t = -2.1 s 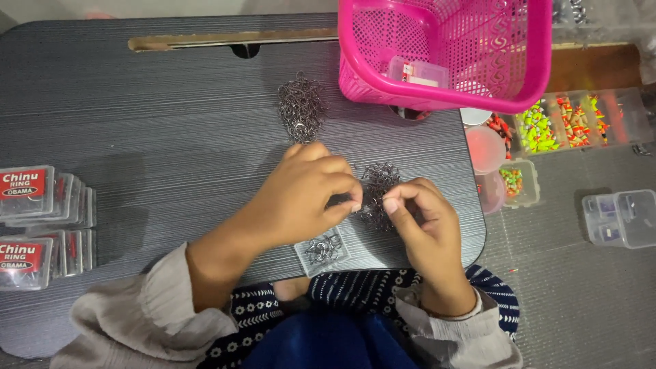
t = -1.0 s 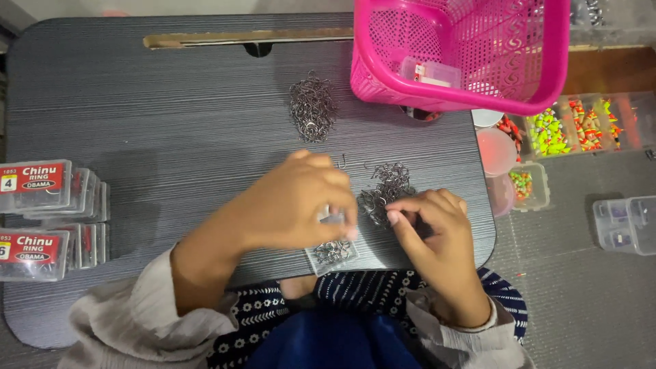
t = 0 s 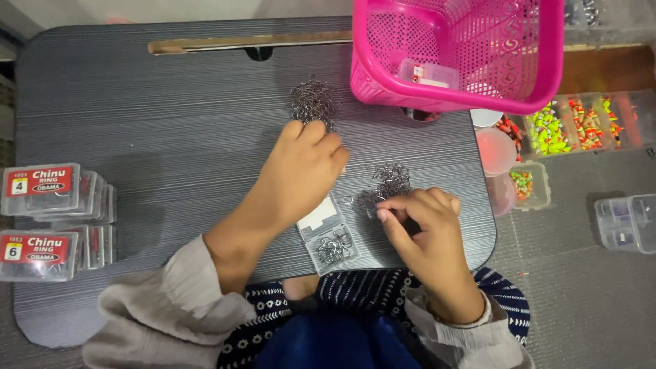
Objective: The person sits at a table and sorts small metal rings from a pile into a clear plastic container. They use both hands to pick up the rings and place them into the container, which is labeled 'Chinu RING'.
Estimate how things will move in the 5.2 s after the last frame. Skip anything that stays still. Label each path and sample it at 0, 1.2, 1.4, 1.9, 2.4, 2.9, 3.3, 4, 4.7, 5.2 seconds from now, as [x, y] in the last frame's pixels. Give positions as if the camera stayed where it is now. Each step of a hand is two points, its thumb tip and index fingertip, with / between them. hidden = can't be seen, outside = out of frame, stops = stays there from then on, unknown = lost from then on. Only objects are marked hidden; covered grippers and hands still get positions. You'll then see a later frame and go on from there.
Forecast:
small metal hook: [344, 167] [347, 180] [345, 230] hidden hidden hidden hidden hidden hidden hidden
small tangle of metal hooks: hidden hidden hidden hidden hidden [379, 214] [385, 211] [379, 207] [364, 213] [358, 211]
left hand: [343, 165]/[338, 160] [344, 180]/[339, 179] [347, 231]/[343, 228] [341, 180]/[339, 178] [341, 170]/[337, 173] [342, 175]/[340, 171] [348, 186]/[347, 179] [370, 213]/[370, 206] [368, 219]/[357, 218] [357, 209]/[352, 207]
right hand: [380, 213]/[377, 207] [371, 204]/[364, 196] [369, 205]/[366, 196] [372, 220]/[373, 213] [384, 233]/[376, 220] [383, 219]/[384, 214] [391, 209]/[391, 205] [388, 203]/[390, 198] [367, 214]/[372, 206] [363, 238]/[359, 225]

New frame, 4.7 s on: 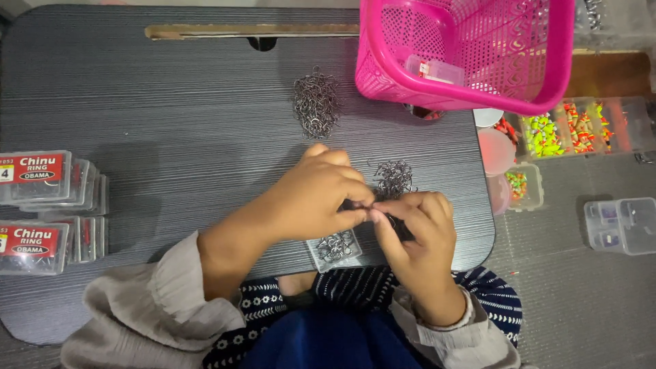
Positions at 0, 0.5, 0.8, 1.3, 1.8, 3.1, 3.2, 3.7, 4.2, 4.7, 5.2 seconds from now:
small tangle of metal hooks: [369, 211] [362, 208] [342, 254] hidden hidden hidden hidden hidden hidden hidden hidden
left hand: [372, 217]/[361, 215] [361, 206]/[356, 204] [342, 260]/[331, 254] [358, 258]/[331, 237] [363, 198]/[344, 197] [362, 197]/[344, 195] [363, 197]/[344, 196] [362, 195]/[344, 195] [361, 195]/[341, 196] [361, 195]/[341, 196] [356, 192]/[344, 193]
right hand: [373, 212]/[377, 204] [368, 236]/[364, 222] [444, 200]/[437, 194] [385, 240]/[389, 221] [387, 233]/[387, 225] [355, 237]/[365, 225] [352, 234]/[364, 224] [348, 243]/[351, 239] [410, 240]/[416, 224] [406, 227]/[406, 226] [373, 242]/[372, 237]

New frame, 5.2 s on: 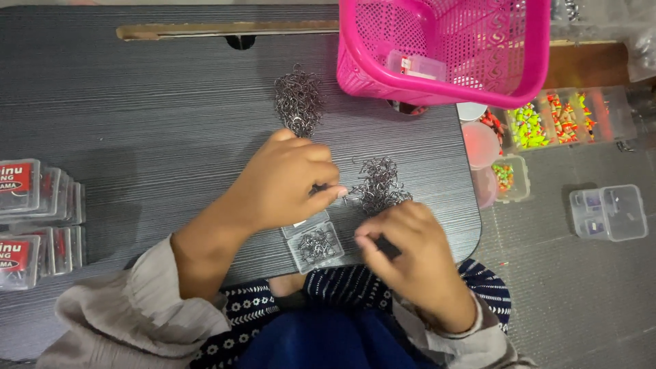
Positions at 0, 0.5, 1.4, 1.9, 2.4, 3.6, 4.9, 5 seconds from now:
small tangle of metal hooks: hidden hidden [402, 195] [366, 207] [361, 203] [363, 208] [333, 244] hidden
left hand: [340, 189]/[328, 191] [340, 190]/[329, 189] [339, 190]/[330, 189] [359, 209]/[359, 196] [353, 197]/[354, 197] [361, 197]/[354, 206] [334, 245]/[316, 234] [340, 238]/[325, 229]
right hand: [357, 240]/[356, 235] [375, 224]/[370, 213] [408, 200]/[408, 194] [373, 210]/[372, 206] [367, 203]/[368, 197] [360, 212]/[372, 215] [382, 212]/[388, 200] [382, 210]/[384, 202]

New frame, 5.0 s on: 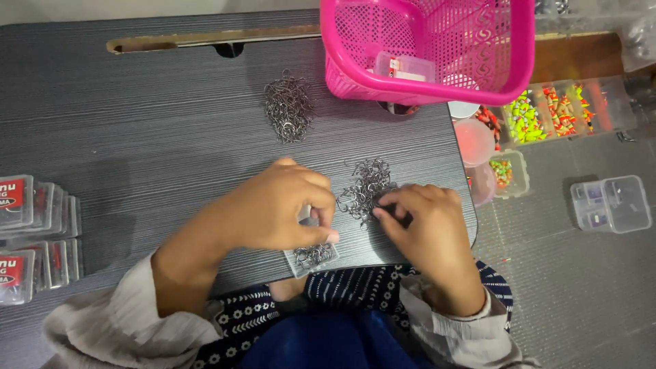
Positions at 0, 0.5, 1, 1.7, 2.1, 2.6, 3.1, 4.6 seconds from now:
small tangle of metal hooks: [374, 207] [366, 213] [360, 215] [320, 245] [323, 257] hidden hidden hidden
left hand: [335, 242]/[321, 234] [356, 222]/[364, 203] [354, 216]/[353, 212] [317, 242]/[311, 242] [318, 253]/[312, 252] [335, 218]/[330, 217] [332, 206]/[336, 205] [336, 207]/[336, 204]
right hand: [378, 212]/[380, 205] [377, 213]/[376, 210] [366, 212]/[366, 205] [425, 207]/[419, 200] [418, 222]/[417, 213] [382, 240]/[385, 236] [382, 236]/[382, 227] [359, 237]/[356, 226]

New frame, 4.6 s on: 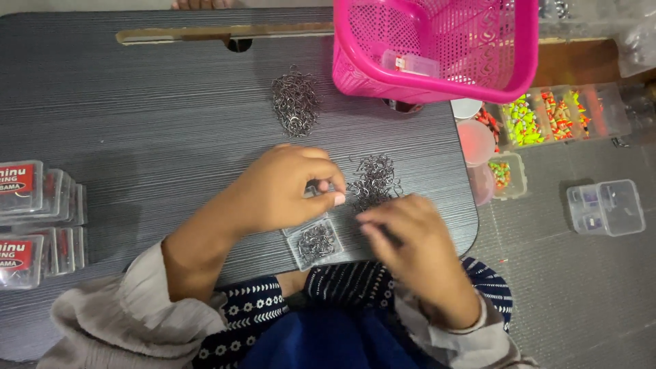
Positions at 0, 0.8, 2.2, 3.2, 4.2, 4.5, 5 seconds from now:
small tangle of metal hooks: hidden hidden hidden [372, 200] [361, 197] [358, 201] [360, 204]
left hand: [341, 200]/[341, 196] [336, 200]/[344, 197] [329, 200]/[325, 199] [337, 196]/[341, 196] [352, 199]/[352, 198] [350, 192]/[350, 191] [355, 194]/[358, 193]
right hand: [362, 230]/[359, 219] [380, 198]/[381, 193] [354, 227]/[355, 219] [372, 200]/[376, 198] [367, 197]/[368, 188] [375, 203]/[375, 198] [354, 215]/[372, 206]

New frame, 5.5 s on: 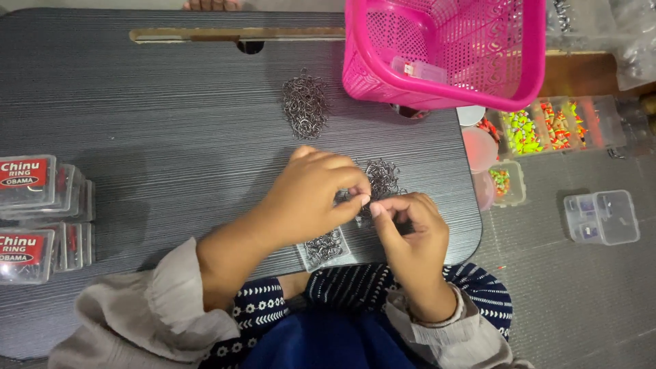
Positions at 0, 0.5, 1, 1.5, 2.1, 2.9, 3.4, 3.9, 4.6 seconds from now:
small tangle of metal hooks: [367, 209] [381, 200] [385, 204] [373, 217] [342, 242] hidden hidden hidden hidden
small tangle of metal hooks: hidden hidden hidden hidden hidden [378, 200] [370, 205] [370, 202] [367, 190]
left hand: [363, 198]/[365, 198] [363, 216]/[356, 215] [344, 231]/[343, 226] [371, 221]/[372, 212] [352, 199]/[347, 201] [342, 235]/[334, 232] [364, 207]/[367, 197] [362, 196]/[363, 192] [355, 179]/[362, 178]
right hand: [373, 205]/[378, 209] [387, 195]/[387, 198] [387, 202]/[389, 204] [379, 209]/[376, 206] [345, 247]/[344, 241] [381, 205]/[387, 196] [376, 206]/[377, 201] [374, 208]/[381, 190] [375, 200]/[371, 196]

